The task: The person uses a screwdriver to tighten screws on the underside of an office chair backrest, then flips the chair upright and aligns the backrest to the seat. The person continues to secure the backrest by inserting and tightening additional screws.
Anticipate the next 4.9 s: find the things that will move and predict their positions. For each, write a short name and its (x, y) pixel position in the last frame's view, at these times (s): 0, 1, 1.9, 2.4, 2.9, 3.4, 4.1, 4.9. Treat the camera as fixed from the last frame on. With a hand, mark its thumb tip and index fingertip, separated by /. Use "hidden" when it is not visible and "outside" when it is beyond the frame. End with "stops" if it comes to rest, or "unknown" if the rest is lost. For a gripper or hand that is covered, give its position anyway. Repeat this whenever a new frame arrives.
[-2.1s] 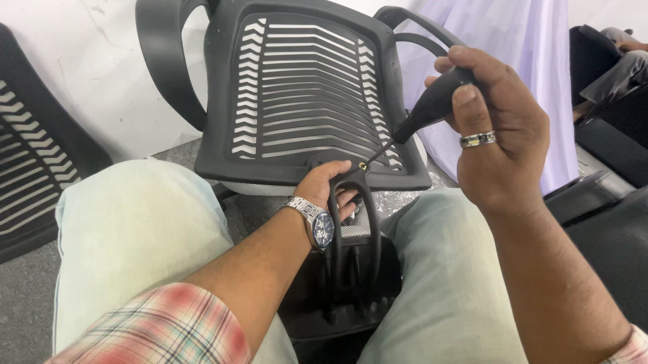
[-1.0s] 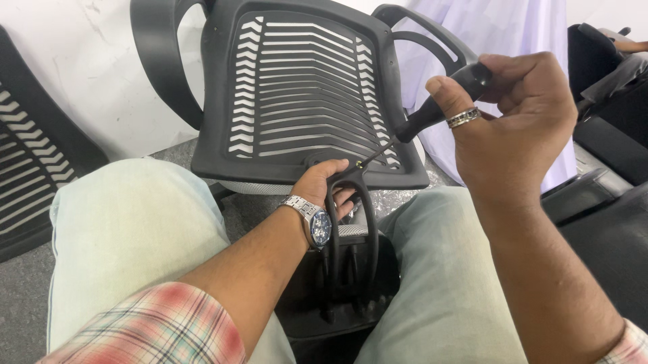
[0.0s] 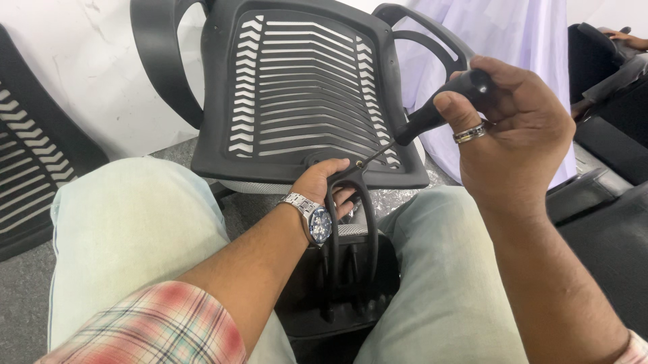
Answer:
left hand: (346, 160)/(349, 167) (351, 161)/(351, 167) (365, 167)/(357, 187) (353, 159)/(356, 177) (337, 152)/(350, 179) (340, 152)/(345, 173) (324, 147)/(327, 165) (322, 151)/(326, 166)
right hand: (438, 93)/(471, 64) (455, 97)/(488, 72) (452, 104)/(486, 82) (448, 106)/(485, 78) (451, 106)/(484, 84) (446, 108)/(481, 82) (459, 107)/(482, 58) (442, 105)/(471, 58)

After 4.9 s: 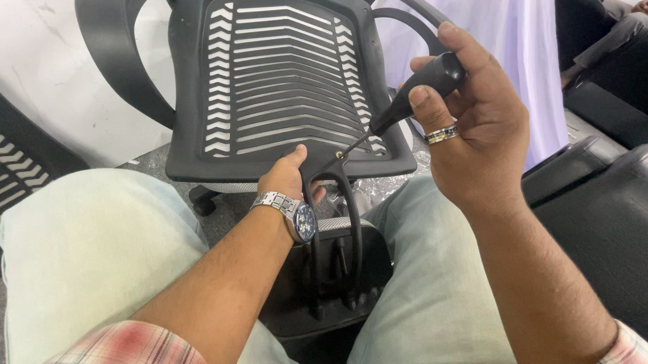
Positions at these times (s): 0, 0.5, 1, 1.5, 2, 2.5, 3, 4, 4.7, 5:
left hand: (300, 148)/(307, 162) (295, 146)/(300, 158) (298, 149)/(305, 158) (308, 160)/(311, 162) stops
right hand: (414, 92)/(443, 38) (417, 88)/(440, 45) (398, 86)/(417, 38) (395, 88)/(416, 39) (393, 87)/(413, 42) (404, 95)/(434, 56) (419, 81)/(428, 43) (404, 84)/(439, 73) (413, 92)/(431, 41) (408, 95)/(429, 29)

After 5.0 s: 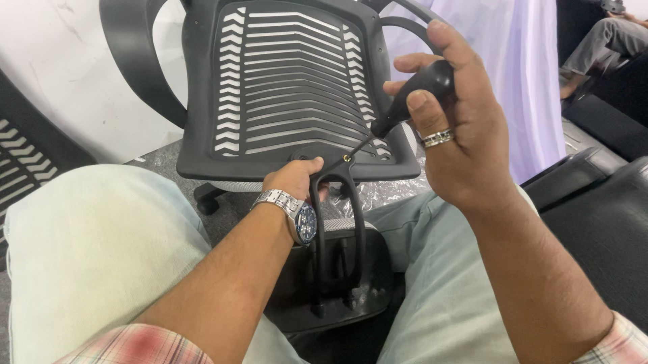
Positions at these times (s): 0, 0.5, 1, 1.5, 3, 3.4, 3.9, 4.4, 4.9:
black-handled screwdriver: (395, 114) (396, 110) (397, 111) (392, 113) (466, 192) (526, 234) (560, 272) (564, 307) (567, 310)
black headrest with forked bracket: (333, 260) (334, 260) (334, 262) (332, 262) (335, 255) (322, 249) stops
left hand: (317, 158)/(318, 168) (320, 159)/(320, 168) (316, 161)/(316, 170) (317, 161)/(317, 169) (331, 164)/(278, 178) (560, 231)/(541, 220) (587, 269)/(582, 268) (600, 302)/(585, 319) (603, 300)/(591, 312)
right hand: (416, 96)/(437, 33) (406, 90)/(425, 52) (404, 90)/(421, 49) (398, 89)/(414, 55) (537, 186)/(517, 200) (580, 263)/(538, 263) (597, 320)/(564, 318) (543, 310)/(526, 307) (553, 334)/(553, 338)

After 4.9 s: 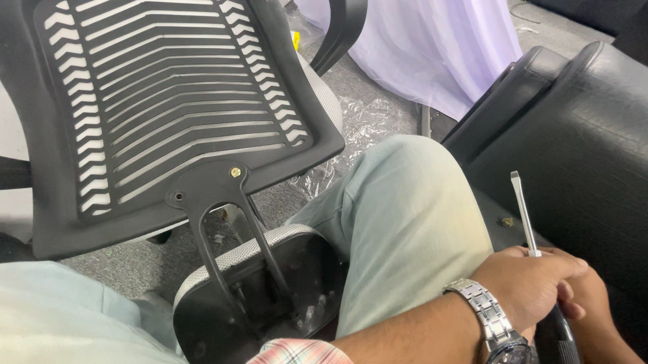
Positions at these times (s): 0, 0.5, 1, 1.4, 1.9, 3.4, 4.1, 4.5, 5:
black-handled screwdriver: (542, 275) (540, 274) (539, 274) (541, 274) (535, 274) (170, 240) (177, 243) (174, 240) (178, 233)
black headrest with forked bracket: (254, 279) (254, 279) (254, 279) (254, 279) (254, 279) (262, 295) (257, 304) (251, 305) (247, 308)
left hand: (580, 257)/(568, 272) (580, 253)/(567, 274) (576, 256)/(566, 270) (579, 256)/(568, 272) (570, 257)/(565, 264) (167, 220)/(200, 232) (178, 209)/(202, 237) stops
right hand: (544, 270)/(546, 272) (585, 254)/(566, 240) (554, 276)/(534, 271) (554, 272)/(538, 267) (545, 270)/(533, 268) (183, 193)/(183, 191) (190, 197)/(190, 187) (184, 199)/(186, 182) (186, 201)/(187, 181)

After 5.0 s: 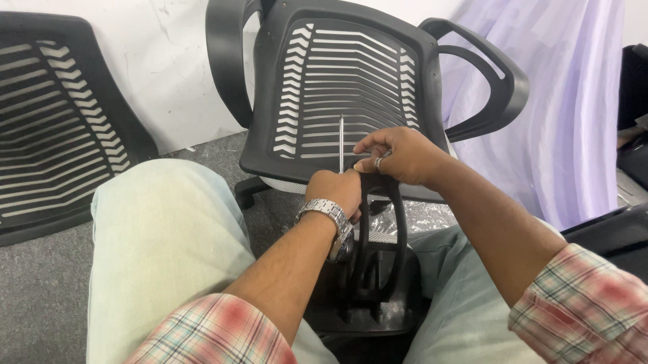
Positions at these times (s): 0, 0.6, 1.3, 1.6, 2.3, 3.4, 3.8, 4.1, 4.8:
black-handled screwdriver: (342, 188) (338, 190) (354, 169) (406, 157) (436, 123) (423, 116) (426, 117) (419, 117) (415, 116)
left hand: (352, 171)/(357, 198) (350, 169)/(356, 196) (331, 145)/(358, 154) (359, 140)/(364, 158) (357, 160)/(362, 153) (356, 166)/(359, 161) stops
right hand: (360, 170)/(360, 158) (359, 167)/(365, 167) (387, 199)/(380, 175) (442, 168)/(443, 152) (451, 116)/(497, 59) (433, 105)/(470, 47) (441, 104)/(474, 49) (426, 107)/(460, 57) (430, 94)/(451, 46)

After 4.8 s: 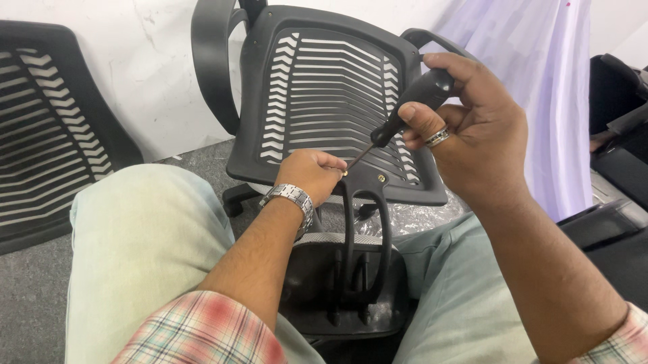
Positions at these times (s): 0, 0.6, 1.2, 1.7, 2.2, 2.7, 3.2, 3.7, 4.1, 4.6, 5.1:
black-handled screwdriver: (395, 123) (392, 129) (386, 124) (389, 130) (383, 126) (377, 126) (377, 127) (378, 132) (379, 133) (386, 139) (377, 136)
left hand: (338, 173)/(345, 169) (351, 174)/(349, 164) (357, 173)/(348, 170) (361, 166)/(355, 169) (370, 155)/(359, 148) (370, 153)/(357, 152) (369, 153)/(361, 152) (370, 159)/(363, 155) (370, 160)/(365, 155) (369, 164)/(366, 159) (362, 164)/(358, 161)
right hand: (408, 103)/(426, 59) (410, 92)/(436, 82) (416, 94)/(422, 68) (405, 91)/(407, 74) (410, 93)/(415, 67) (404, 85)/(394, 58) (382, 88)/(408, 71) (396, 109)/(411, 77) (409, 104)/(403, 71) (405, 107)/(428, 91) (387, 114)/(407, 86)

